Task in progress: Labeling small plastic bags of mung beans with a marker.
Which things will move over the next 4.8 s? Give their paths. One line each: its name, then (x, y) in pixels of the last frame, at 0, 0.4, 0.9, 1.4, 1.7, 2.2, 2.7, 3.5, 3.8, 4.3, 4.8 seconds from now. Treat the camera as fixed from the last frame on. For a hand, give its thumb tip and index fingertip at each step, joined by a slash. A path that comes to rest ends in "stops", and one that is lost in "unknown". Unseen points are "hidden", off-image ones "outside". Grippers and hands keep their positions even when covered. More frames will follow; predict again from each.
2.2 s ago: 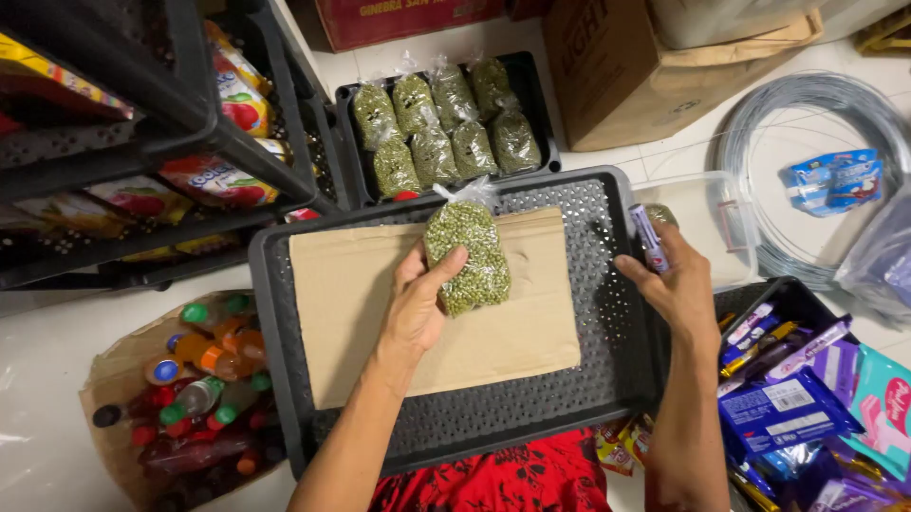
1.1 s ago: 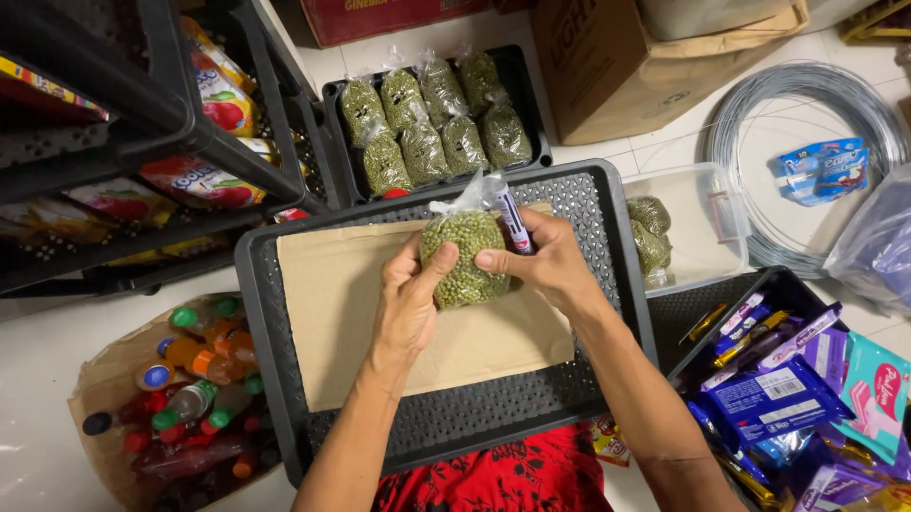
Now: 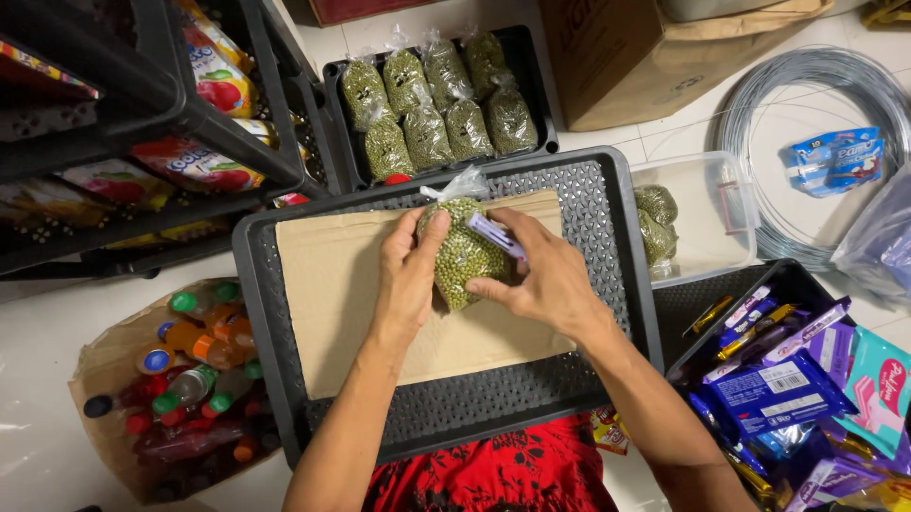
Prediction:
lavender marker pen: (497, 238) (561, 222) (578, 226) (563, 291) (597, 273) (531, 274) (524, 273) (519, 280) (520, 277) (519, 281) (512, 287)
black marker cap: hidden hidden (535, 284) (493, 311) (423, 285) (390, 259) (401, 253) stops
left hand: (441, 217)/(450, 209) (474, 241)/(443, 192) (502, 281)/(475, 216) (502, 328)/(491, 294) (434, 301)/(427, 268) (423, 255)/(412, 247) (427, 242)/(422, 226) (428, 234)/(420, 231) stops
right hand: (465, 291)/(494, 210) (533, 247)/(531, 228) (595, 217)/(553, 220) (539, 309)/(535, 290) (567, 282)/(576, 260) (500, 275)/(517, 260) (496, 274)/(511, 262) (492, 287)/(502, 270) (496, 286)/(503, 273) (494, 284)/(504, 271) (484, 288)/(496, 274)

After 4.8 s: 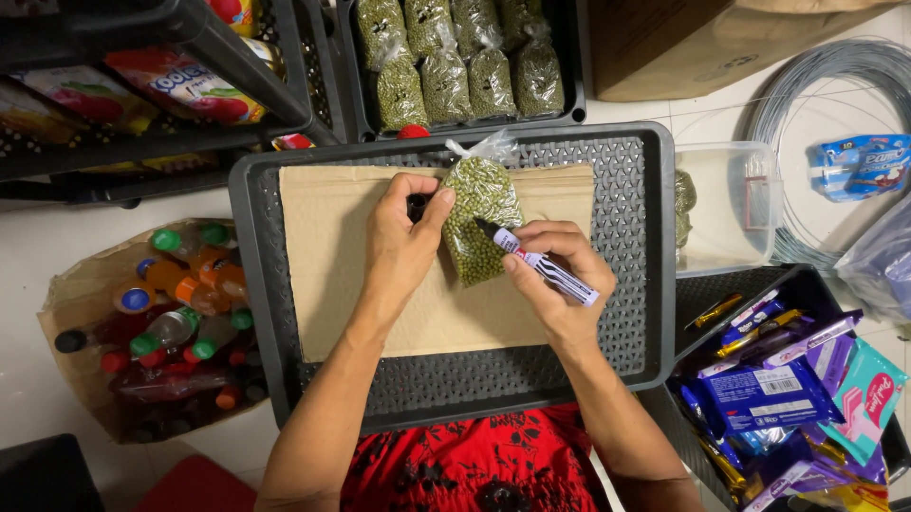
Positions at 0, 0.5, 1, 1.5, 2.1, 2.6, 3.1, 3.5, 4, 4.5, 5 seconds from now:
lavender marker pen: (541, 263) (529, 262) (530, 262) (528, 270) (538, 259) (542, 260) (540, 262) (542, 265) (560, 272) (546, 262) (554, 261)
left hand: (449, 192)/(440, 187) (446, 192)/(437, 187) (446, 191)/(439, 187) (448, 192)/(438, 191) (450, 194)/(439, 189) (451, 194)/(440, 190) (450, 193)/(441, 189) (449, 195)/(440, 192) (430, 221)/(428, 195) (442, 224)/(442, 201) (439, 224)/(437, 214)
right hand: (510, 261)/(525, 247) (498, 258)/(514, 245) (501, 259)/(516, 247) (496, 264)/(514, 254) (509, 254)/(527, 244) (512, 252)/(530, 242) (510, 254)/(527, 246) (511, 258)/(530, 251) (528, 262)/(550, 254) (515, 255)/(536, 246) (524, 253)/(545, 245)

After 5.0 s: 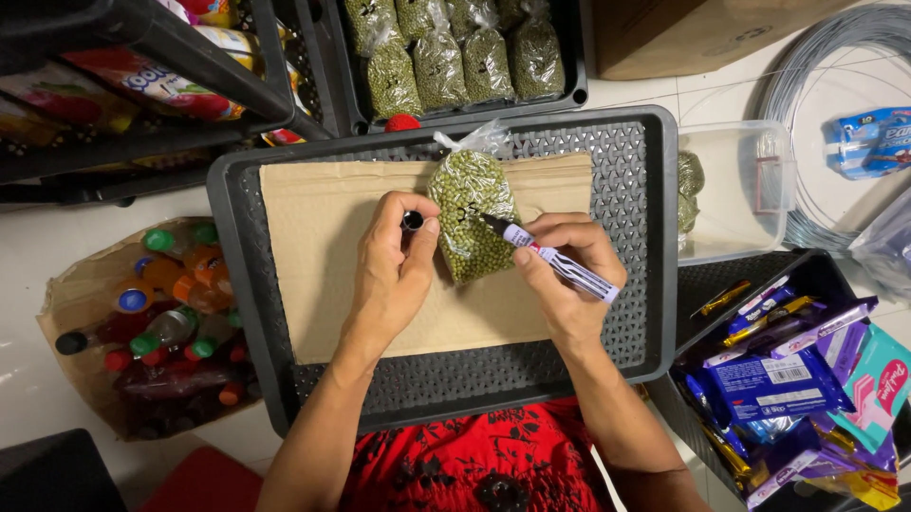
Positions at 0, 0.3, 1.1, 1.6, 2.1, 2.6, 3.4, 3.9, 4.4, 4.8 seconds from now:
small plastic bag of mung beans: (473, 213) (473, 213) (473, 213) (473, 213) (473, 213) (473, 213) (477, 213) (473, 233) (500, 186) outside
lavender marker pen: (554, 259) (545, 259) (553, 269) (545, 287) (545, 296) (658, 216) (578, 171) (520, 204) (565, 176) outside
black marker cap: (411, 220) (412, 226) (427, 232) (455, 253) (474, 268) (589, 207) hidden hidden hidden hidden
left hand: (433, 222)/(431, 211) (434, 226)/(427, 217) (441, 233)/(442, 214) (439, 265)/(464, 215) (458, 282)/(485, 220) (493, 223)/(466, 137) (439, 124)/(435, 121) (470, 173)/(461, 161) (488, 116)/(502, 101) outside
right hand: (521, 251)/(544, 242) (512, 254)/(533, 242) (517, 263)/(541, 249) (504, 290)/(528, 269) (500, 296)/(522, 279) (672, 204)/(649, 207) (549, 187)/(537, 185) (490, 242)/(521, 204) (522, 210)/(548, 152) outside

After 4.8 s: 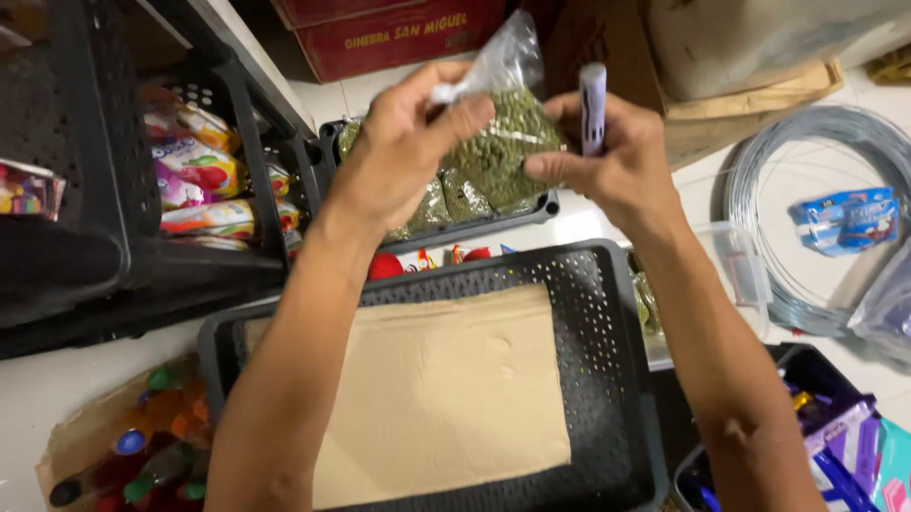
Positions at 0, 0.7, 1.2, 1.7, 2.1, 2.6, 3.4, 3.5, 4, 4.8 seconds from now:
small plastic bag of mung beans: (501, 142) (460, 108) (490, 133) (497, 157) (494, 155) (494, 155) (506, 163) (504, 165) (495, 130) (495, 130)
lavender marker pen: (592, 110) (498, 73) (537, 97) (537, 128) (530, 130) (512, 147) (520, 160) (542, 175) (723, 281) (646, 301)
left hand: (494, 117)/(500, 80) (442, 71)/(449, 59) (472, 89)/(474, 86) (482, 119)/(477, 114) (484, 110)/(471, 117) (477, 105)/(470, 118) (511, 109)/(498, 117) (538, 128)/(521, 122) (678, 260)/(688, 229) (725, 355)/(741, 333)
right hand: (523, 163)/(537, 121) (479, 117)/(476, 98) (510, 127)/(516, 112) (516, 154)/(523, 140) (509, 155)/(518, 143) (511, 157)/(519, 155) (530, 176)/(526, 149) (542, 183)/(542, 173) (698, 291)/(697, 284) (640, 325)/(662, 300)

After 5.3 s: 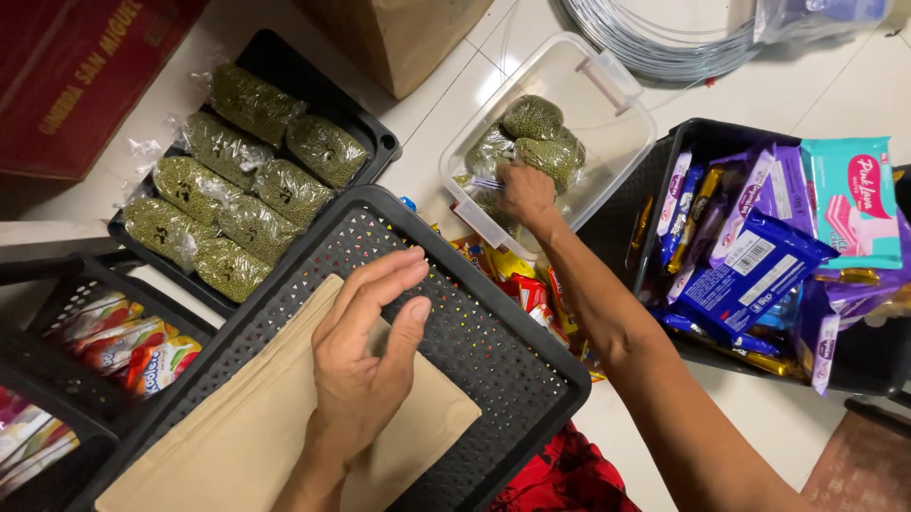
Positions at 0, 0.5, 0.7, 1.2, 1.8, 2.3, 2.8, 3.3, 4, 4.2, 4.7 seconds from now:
small plastic bag of mung beans: (547, 159) (529, 247) hidden hidden outside outside outside outside outside outside outside
lavender marker pen: (487, 182) (572, 139) (588, 204) (316, 433) (237, 447) (294, 472) (311, 447) (351, 397) (288, 406) (298, 427) outside
black marker cap: hidden hidden hidden hidden hidden hidden hidden hidden (318, 460) (261, 474) outside
left hand: (422, 302)/(421, 270) (448, 336)/(407, 272) (498, 388)/(363, 286) (327, 485)/(298, 433) outside outside outside/(219, 494) (332, 480)/(295, 435) outside/(155, 469) (290, 476)/(214, 451) outside
right hand: (503, 198)/(504, 184) (523, 164)/(541, 145) (490, 246)/(536, 225) outside/(282, 406) (221, 506)/(242, 459) outside/(284, 487) (300, 478)/(333, 460) (325, 422)/(324, 413) (252, 433)/(272, 417) (286, 419)/(266, 416) outside

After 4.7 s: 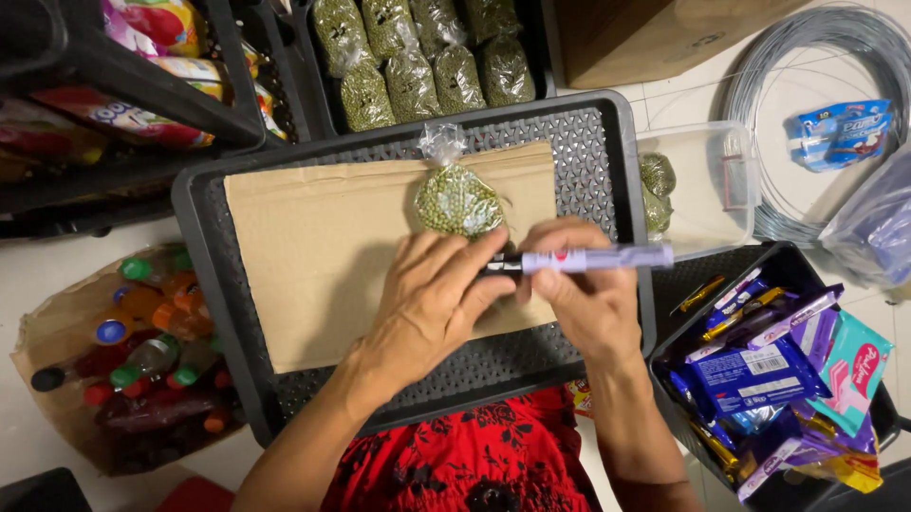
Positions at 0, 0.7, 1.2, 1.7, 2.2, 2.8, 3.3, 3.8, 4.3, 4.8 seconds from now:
small plastic bag of mung beans: (460, 208) (460, 208) (449, 217) (446, 216) stops
lavender marker pen: (591, 259) (560, 284) (539, 268) (527, 267) (515, 270) (502, 268) (511, 271) (506, 277) (524, 264) (515, 260)
black marker cap: (501, 263) (466, 314) stops
left hand: (511, 288)/(500, 230) (471, 332)/(456, 299) (473, 330)/(459, 303) (470, 328)/(454, 304) (469, 329)/(452, 306) (469, 331)/(451, 309) (466, 329)/(449, 311) (466, 331)/(447, 312) (469, 324)/(449, 307) (469, 323)/(447, 312)
right hand: (540, 278)/(539, 253) (513, 274)/(525, 257) (500, 266)/(521, 246) (492, 268)/(501, 253) (477, 266)/(492, 250) (466, 262)/(480, 247) (474, 265)/(490, 253) (468, 269)/(482, 254) (485, 255)/(505, 243) (476, 252)/(496, 238)

